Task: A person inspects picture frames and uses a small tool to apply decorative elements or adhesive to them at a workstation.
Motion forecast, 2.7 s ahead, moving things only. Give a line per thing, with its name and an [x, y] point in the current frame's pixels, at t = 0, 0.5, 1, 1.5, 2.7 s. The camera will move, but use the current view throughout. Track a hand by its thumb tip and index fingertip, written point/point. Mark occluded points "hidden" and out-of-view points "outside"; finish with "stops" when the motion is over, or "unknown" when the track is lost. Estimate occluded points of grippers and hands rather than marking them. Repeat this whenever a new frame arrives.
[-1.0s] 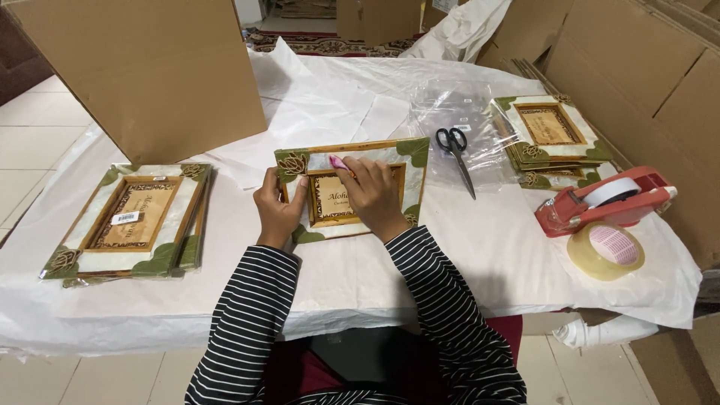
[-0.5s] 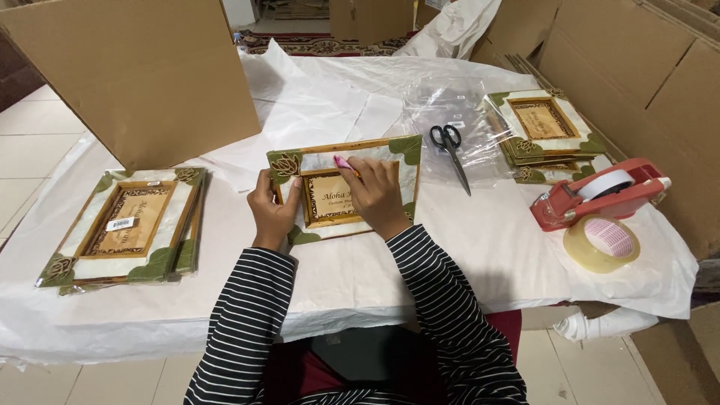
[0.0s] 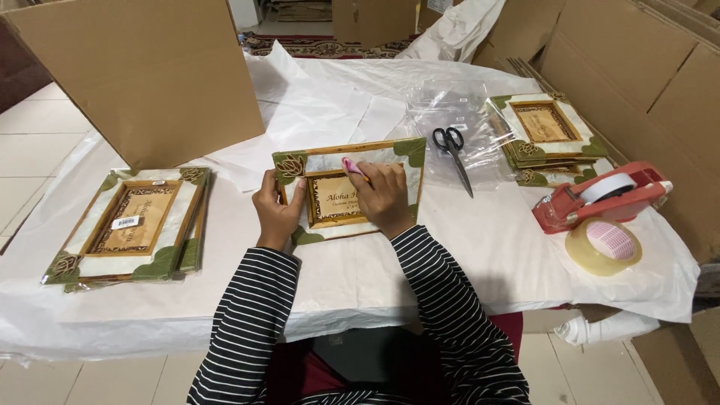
pink and blue cloth: [352, 166] [338, 165] [346, 167] [334, 179] [342, 174]
right hand: [356, 178]/[348, 173] [344, 175]/[335, 172] [350, 176]/[342, 173] [327, 190]/[319, 186] [349, 186]/[335, 175]

